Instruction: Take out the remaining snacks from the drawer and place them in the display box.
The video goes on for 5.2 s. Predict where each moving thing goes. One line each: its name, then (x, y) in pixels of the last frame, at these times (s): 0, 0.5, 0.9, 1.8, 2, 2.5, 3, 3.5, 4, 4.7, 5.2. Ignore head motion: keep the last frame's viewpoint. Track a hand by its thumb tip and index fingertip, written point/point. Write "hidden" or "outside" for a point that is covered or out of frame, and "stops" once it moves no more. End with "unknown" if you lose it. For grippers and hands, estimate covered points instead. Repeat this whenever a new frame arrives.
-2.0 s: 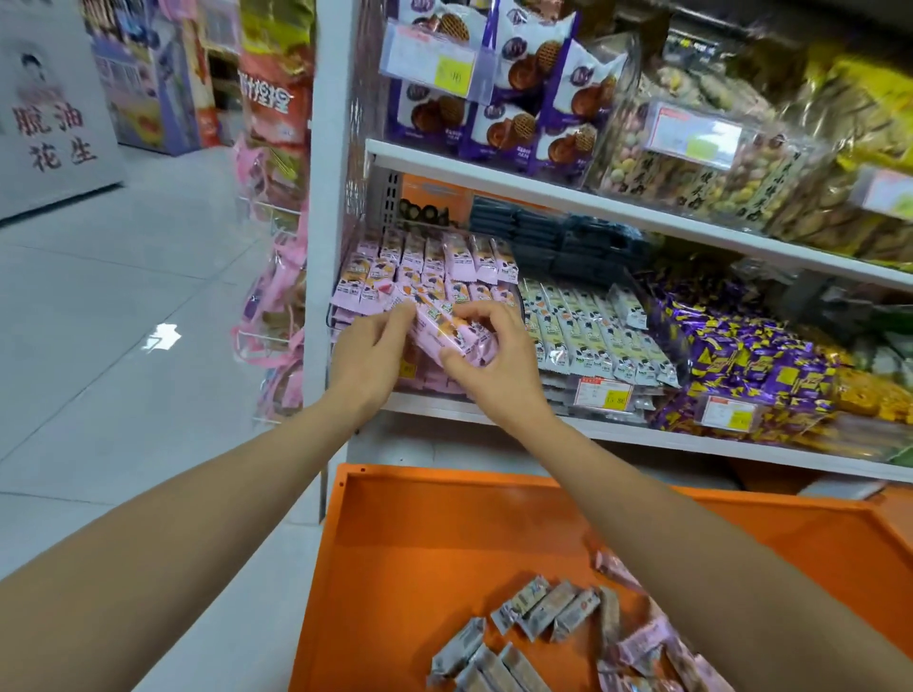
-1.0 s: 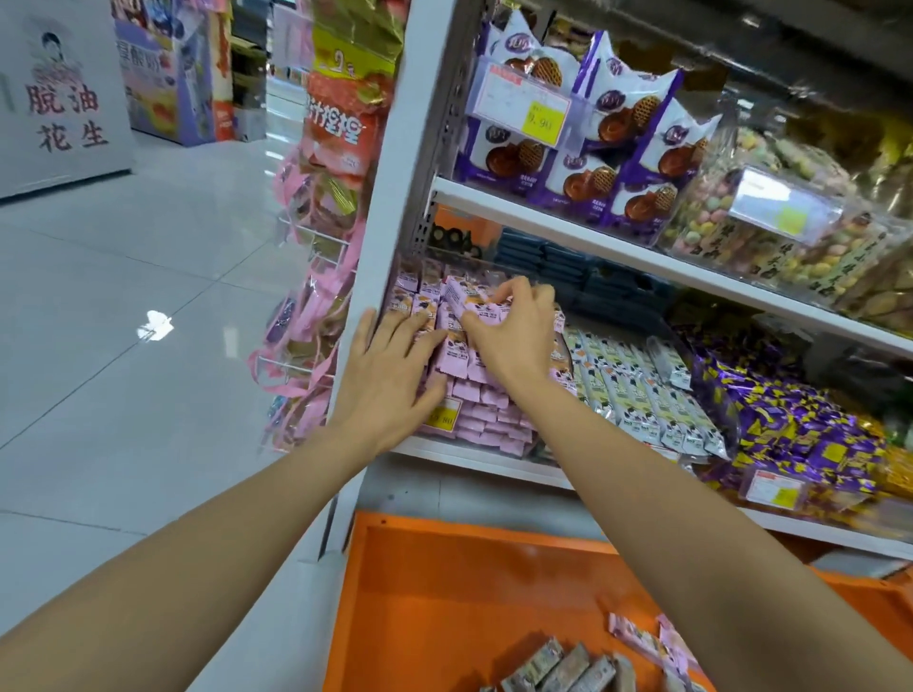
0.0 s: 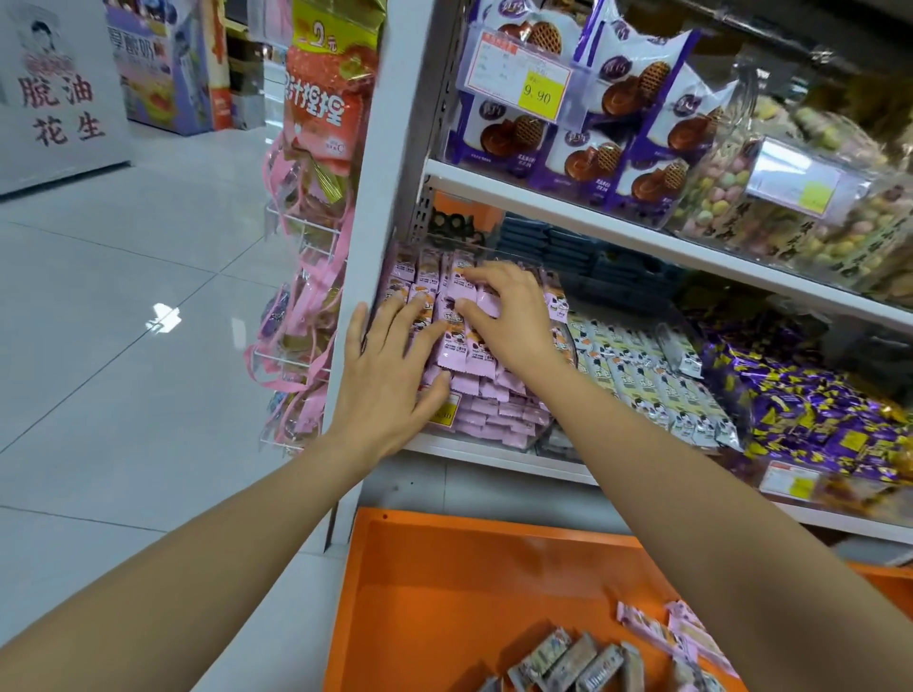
pale green snack packet: (539, 659) (539, 659) (539, 659) (523, 651) (517, 647) (497, 628) (496, 624) (498, 625) (499, 625) (478, 585) (473, 516)
pale green snack packet: (569, 663) (569, 663) (569, 663) (557, 682) (558, 673) (523, 649) (520, 644) (524, 635) (528, 628) (507, 586) (509, 521)
left hand: (443, 367)/(439, 324) (506, 530)/(504, 516) (501, 679)/(500, 654) outside/(531, 659) (522, 687)/(526, 653) (494, 665)/(499, 654) (510, 663)/(486, 630) (514, 635)/(493, 635) (504, 622)/(495, 624) (503, 589)/(483, 575) (491, 494)/(475, 496)
right hand: (459, 299)/(465, 274) (543, 463)/(537, 473) (540, 631)/(530, 611) (562, 650)/(576, 626) (541, 659)/(555, 628) (519, 661)/(530, 615) (509, 653)/(518, 619) (522, 640)/(523, 611) (524, 623)/(524, 611) (481, 634)/(495, 562) (493, 560)/(509, 486)

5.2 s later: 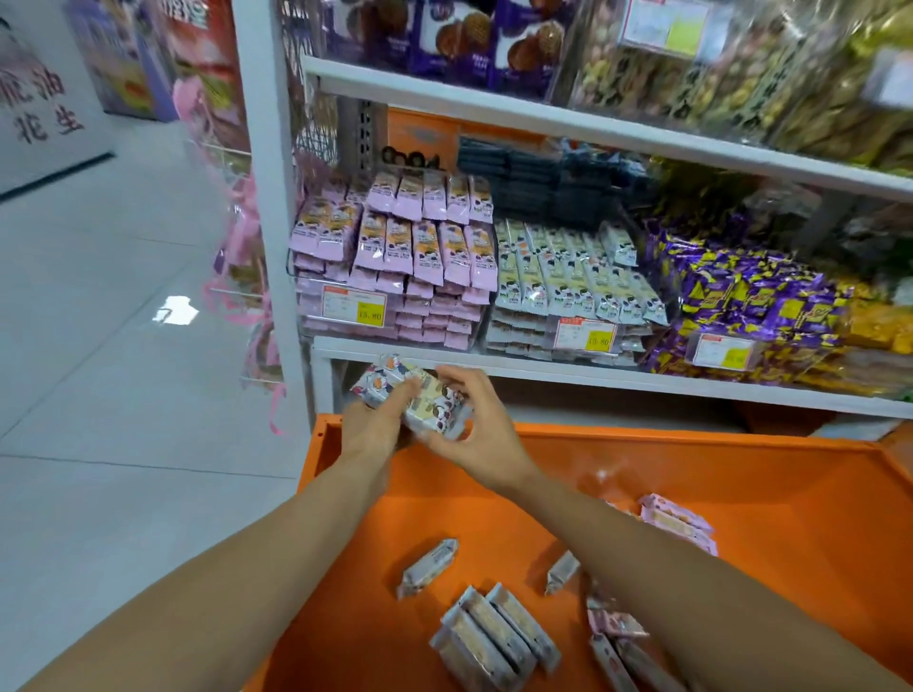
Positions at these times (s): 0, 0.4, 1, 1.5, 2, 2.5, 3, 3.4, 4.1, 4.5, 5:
pale green snack packet: (402, 398) (389, 297) (335, 190) (327, 206) (324, 205) (325, 194) (331, 195) (326, 176) (338, 204) (413, 218) (517, 231)
pale green snack packet: (425, 392) (402, 287) (350, 183) (341, 197) (346, 203) (349, 194) (347, 194) (345, 153) (368, 200) (434, 213) (538, 227)
left hand: (422, 381)/(414, 389) (352, 263)/(388, 293) (309, 271)/(301, 222) (309, 280)/(313, 229) (309, 278)/(302, 225) (305, 275)/(305, 229) (304, 270)/(305, 226) (301, 235)/(311, 213) (345, 203)/(347, 217) (421, 233)/(403, 231) (520, 245)/(530, 248)
right hand: (418, 431)/(437, 372) (395, 324)/(415, 284) (329, 189)/(353, 176) (314, 215)/(336, 194) (332, 224)/(333, 180) (323, 199)/(331, 175) (325, 197)/(330, 175) (347, 176)/(347, 163) (368, 238)/(363, 207) (414, 248)/(433, 221) (529, 253)/(534, 232)

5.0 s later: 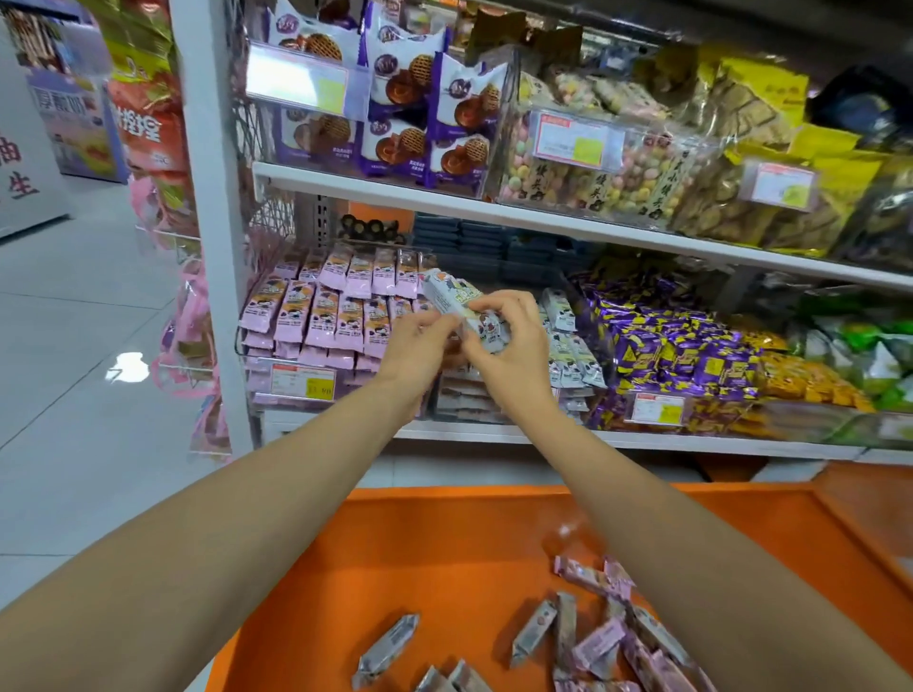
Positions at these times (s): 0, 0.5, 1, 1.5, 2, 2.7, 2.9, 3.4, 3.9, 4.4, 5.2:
pale green snack packet: (456, 308) (506, 334) (526, 307) (521, 313) (522, 306) stops
pale green snack packet: (475, 305) (525, 334) (545, 310) (538, 313) (542, 309) stops
pale green snack packet: (387, 649) (387, 649) (387, 649) (387, 649) (387, 649) (387, 649) (405, 632) (402, 635) (403, 630) (412, 612) (407, 585)
pale green snack packet: hidden hidden hidden hidden hidden outside outside outside (462, 647) (432, 595) (427, 573)
left hand: (459, 322)/(468, 325) (485, 378)/(491, 344) (499, 376)/(499, 347) (494, 380)/(492, 356) (491, 383)/(490, 358) (426, 606)/(421, 596) (415, 628)/(407, 608) (398, 652)/(396, 613) (407, 635)/(393, 608) (413, 617)/(406, 602) (428, 569)/(417, 571)
right hand: (467, 329)/(471, 310) (511, 345)/(518, 331) (532, 321)/(542, 307) (531, 324)/(532, 304) (532, 318)/(534, 311) (474, 532)/(466, 529) (457, 631)/(454, 619) outside/(463, 652) (452, 655)/(461, 614) (435, 588)/(432, 583) (431, 573)/(434, 559)

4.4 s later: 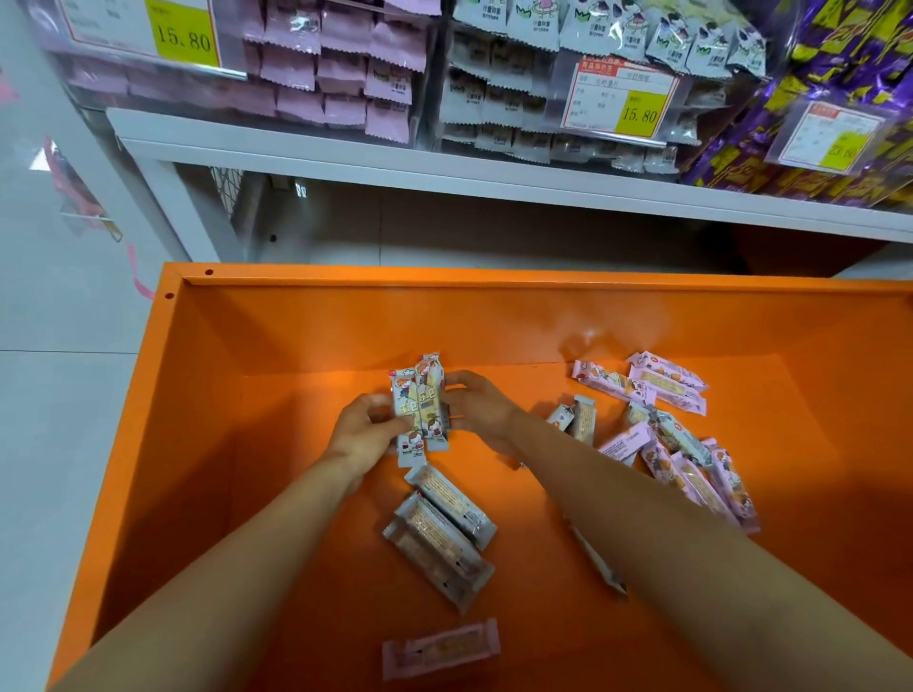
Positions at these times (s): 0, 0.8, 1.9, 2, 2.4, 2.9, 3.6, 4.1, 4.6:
pale green snack packet: (408, 417) (400, 392) outside outside outside outside outside stops
pale green snack packet: (432, 402) (426, 380) outside outside outside outside outside stops
left hand: (409, 422)/(400, 407) (427, 374)/(412, 376) outside outside (489, 28)/outside (485, 31)/outside (483, 110)/(482, 70) unknown
right hand: (435, 394)/(432, 388) (431, 380)/(434, 363) outside outside outside outside outside (450, 367)/(442, 359) (438, 499)/(443, 464)

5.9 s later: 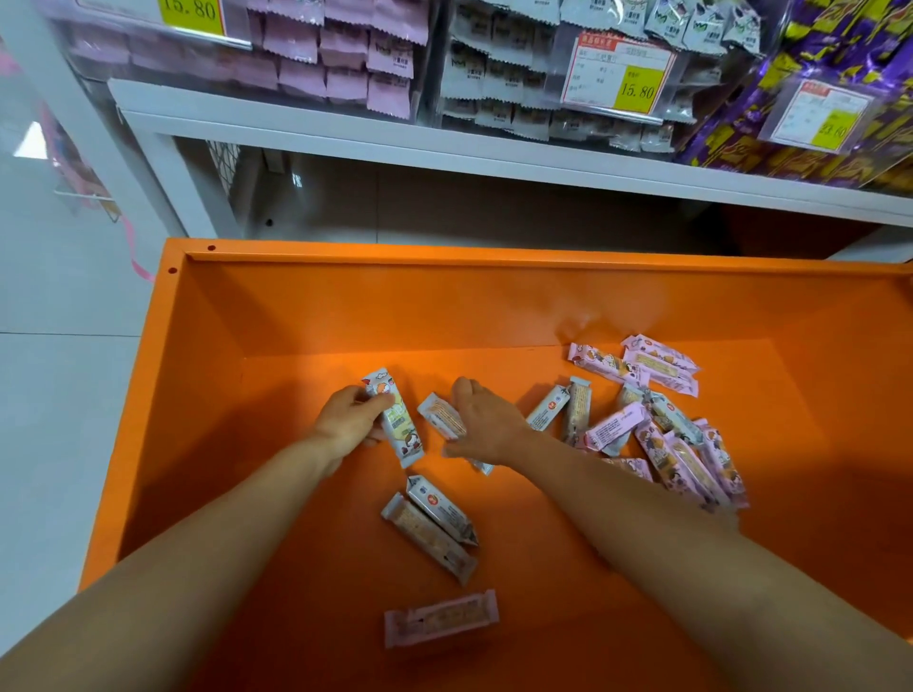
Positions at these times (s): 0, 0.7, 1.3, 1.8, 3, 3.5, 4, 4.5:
pale green snack packet: (454, 431) (439, 411) (413, 373) (435, 316) outside outside outside outside
pale green snack packet: (394, 418) (387, 420) (389, 393) (414, 334) outside outside outside outside
left hand: (392, 397)/(384, 406) (388, 396)/(386, 404) (393, 376)/(395, 376) (437, 312)/(414, 323) outside outside outside (472, 183)/(470, 139)
right hand: (445, 447)/(456, 397) (440, 421)/(447, 392) (423, 379)/(425, 367) (424, 371)/(445, 296) outside outside outside (544, 20)/(531, 34)

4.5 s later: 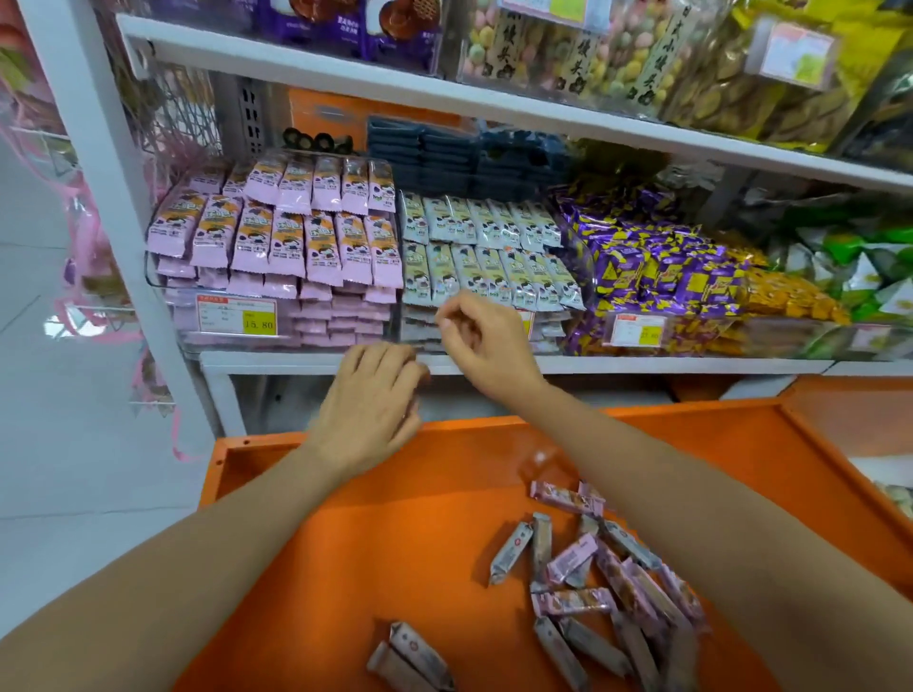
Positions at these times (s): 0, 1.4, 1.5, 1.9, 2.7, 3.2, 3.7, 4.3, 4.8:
pale green snack packet: (419, 653) (423, 584) (420, 567) (416, 598) (429, 560) (414, 559) (397, 532) (395, 513) (415, 458)
pale green snack packet: (398, 669) (401, 617) (401, 620) (386, 579) (367, 543) (368, 552) (369, 550) (373, 526) (394, 471)
left hand: (417, 399)/(415, 373) (401, 618)/(388, 570) (390, 617)/(390, 567) (380, 588)/(374, 562) (373, 543)/(366, 547) (376, 552)/(365, 552) (379, 545)/(370, 552) (398, 513)/(384, 513) (425, 452)/(412, 458)
right hand: (447, 319)/(442, 323) (413, 593)/(428, 558) (418, 580)/(429, 551) (389, 592)/(395, 556) (405, 546)/(418, 516) (413, 558)/(417, 535) (398, 552)/(413, 528) (393, 542)/(408, 508) (416, 500)/(429, 449)

